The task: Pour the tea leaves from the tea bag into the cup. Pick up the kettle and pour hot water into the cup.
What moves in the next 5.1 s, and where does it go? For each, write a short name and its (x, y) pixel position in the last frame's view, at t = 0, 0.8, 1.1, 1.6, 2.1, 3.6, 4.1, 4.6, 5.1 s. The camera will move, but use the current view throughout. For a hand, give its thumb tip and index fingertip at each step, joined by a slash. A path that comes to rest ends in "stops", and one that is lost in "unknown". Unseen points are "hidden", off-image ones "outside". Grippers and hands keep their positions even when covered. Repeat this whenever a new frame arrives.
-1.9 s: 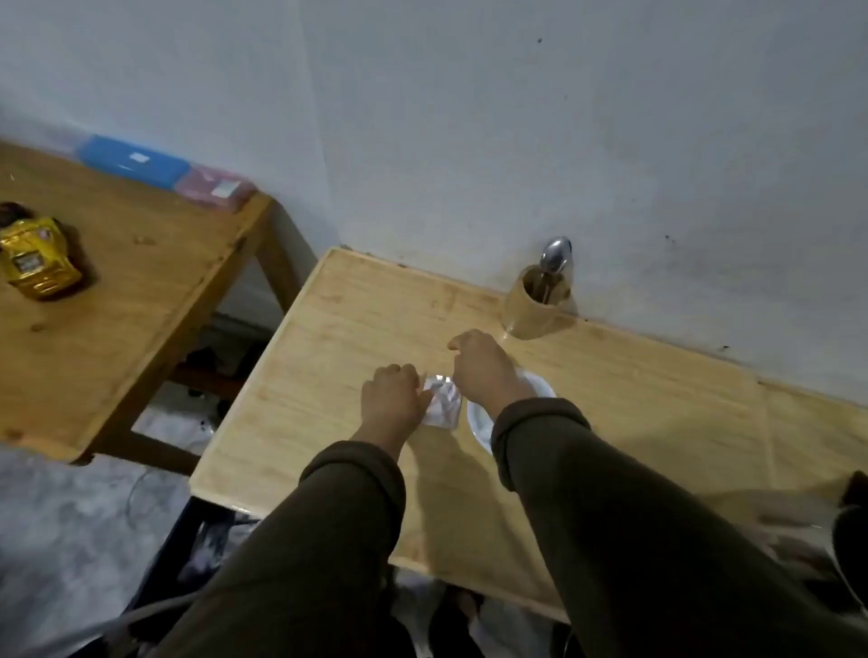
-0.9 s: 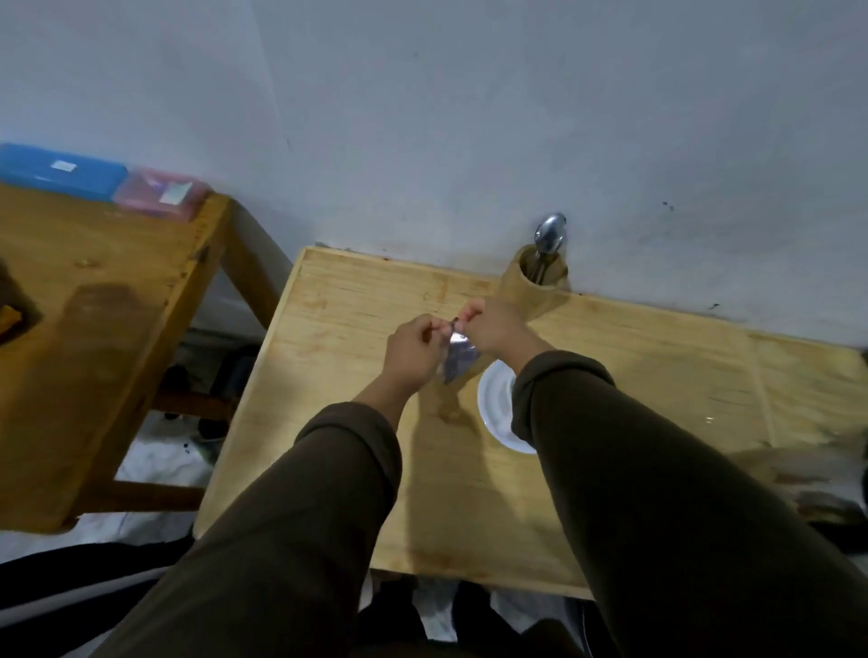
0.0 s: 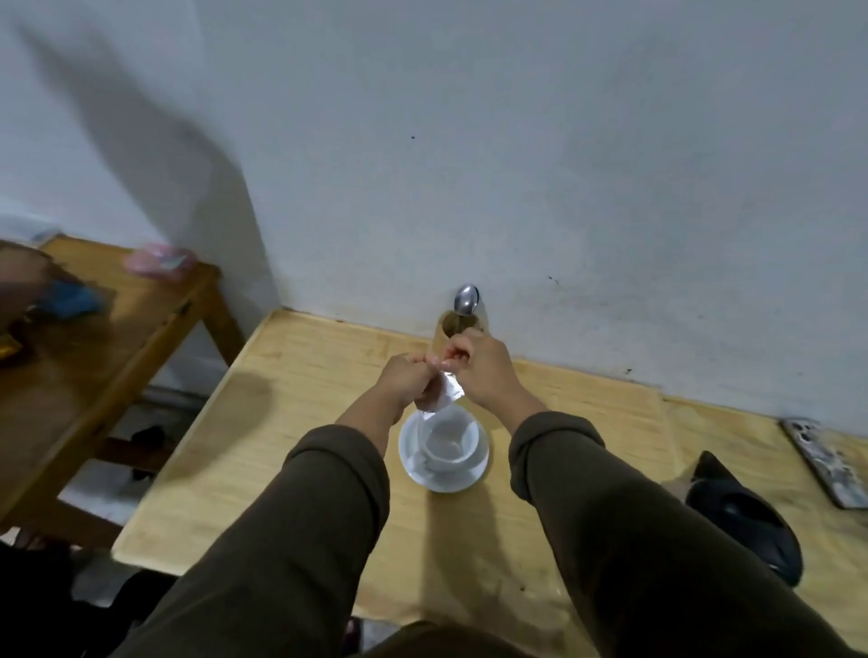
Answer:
silver foil tea sachet: (443, 389) (441, 414) (440, 428) (451, 420) (448, 416) (376, 434) stops
left hand: (432, 367)/(441, 371) (436, 388)/(435, 399) (437, 415)/(428, 424) (434, 371)/(430, 407) (438, 371)/(440, 406) (351, 444)/(358, 438) (368, 433)/(370, 429) (406, 486)/(386, 468) (450, 495)/(451, 485)
right hand: (448, 363)/(448, 362) (462, 409)/(460, 412) (447, 455)/(447, 428) (464, 419)/(467, 441) (464, 419)/(470, 426) (374, 441)/(376, 442) (390, 414)/(392, 410) (498, 444)/(495, 421) (720, 590)/(717, 569)

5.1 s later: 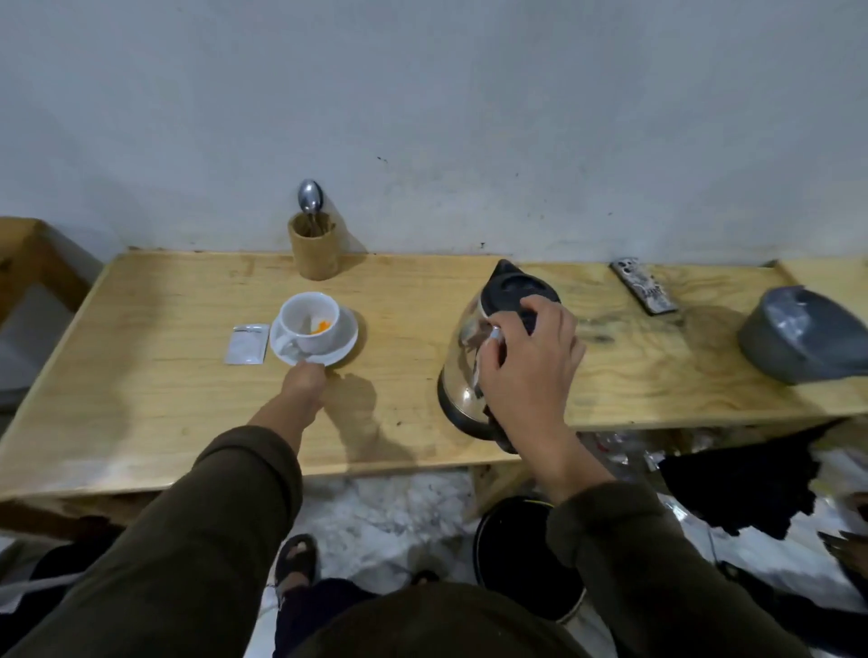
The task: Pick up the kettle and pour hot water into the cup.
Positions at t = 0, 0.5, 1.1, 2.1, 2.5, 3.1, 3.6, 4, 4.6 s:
steel electric kettle with black handle: (495, 346) (502, 352) (446, 317) (397, 329) (397, 323) (398, 327) (398, 326) (402, 333) (452, 312)
left hand: (319, 363)/(324, 361) (321, 364)/(315, 358) (291, 341)/(298, 349) (288, 337)/(292, 356) (289, 339)/(292, 357) (289, 338)/(290, 357) (287, 336)/(291, 357) (283, 335)/(291, 357) (304, 340)/(312, 355)
right hand: (499, 339)/(496, 327) (507, 366)/(514, 379) (457, 289)/(471, 294) (343, 274)/(367, 262) (346, 269)/(366, 256) (350, 272)/(366, 256) (348, 269)/(366, 257) (358, 275)/(379, 267) (463, 281)/(479, 291)

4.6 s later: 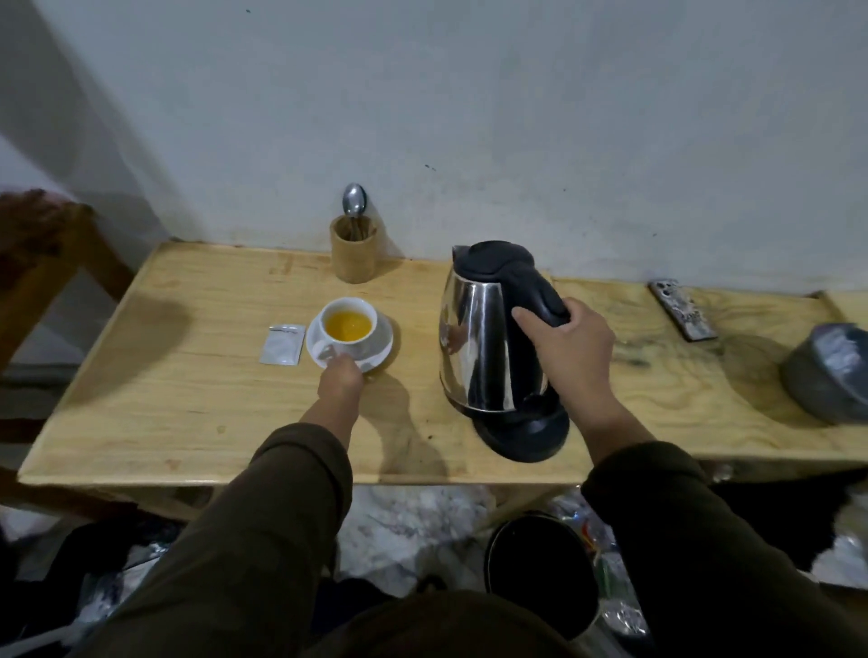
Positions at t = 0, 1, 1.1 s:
steel electric kettle with black handle: (496, 331) (551, 380) (549, 381)
left hand: (341, 346)/(346, 360) (355, 359)/(351, 364) (350, 354)/(348, 363)
right hand: (519, 306)/(532, 316) (571, 399)/(605, 391) (567, 388)/(616, 365)

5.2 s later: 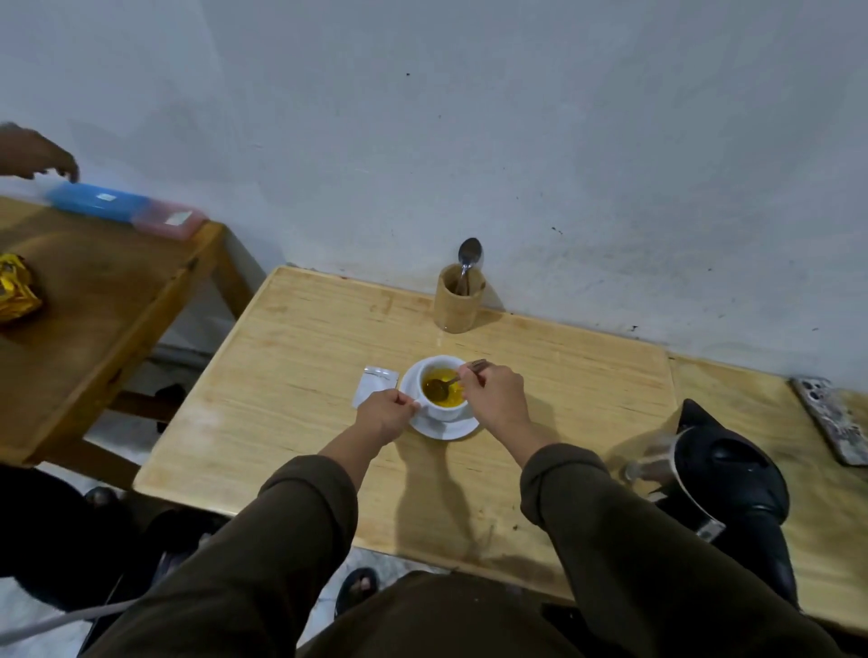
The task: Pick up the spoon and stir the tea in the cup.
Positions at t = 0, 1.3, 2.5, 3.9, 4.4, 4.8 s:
right hand: (466, 366)/(464, 385) (456, 364)/(457, 377) (460, 360)/(460, 374) (455, 363)/(450, 365) (462, 358)/(457, 359) (449, 372)/(447, 380)

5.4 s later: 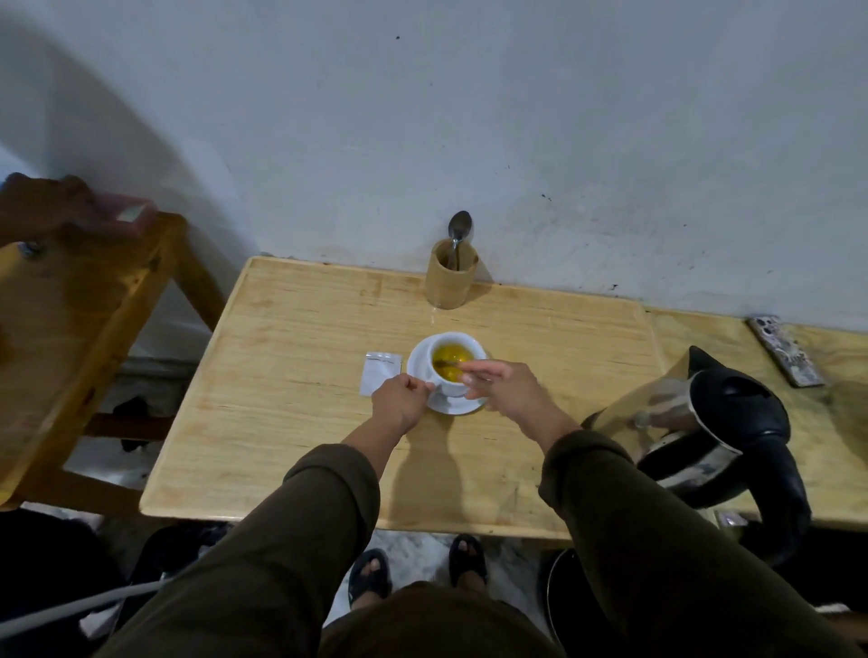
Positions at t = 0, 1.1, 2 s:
metal spoon: (469, 369) (515, 398) (516, 398)
right hand: (465, 380)/(457, 369) (511, 422)/(511, 413) (511, 417)/(520, 413)

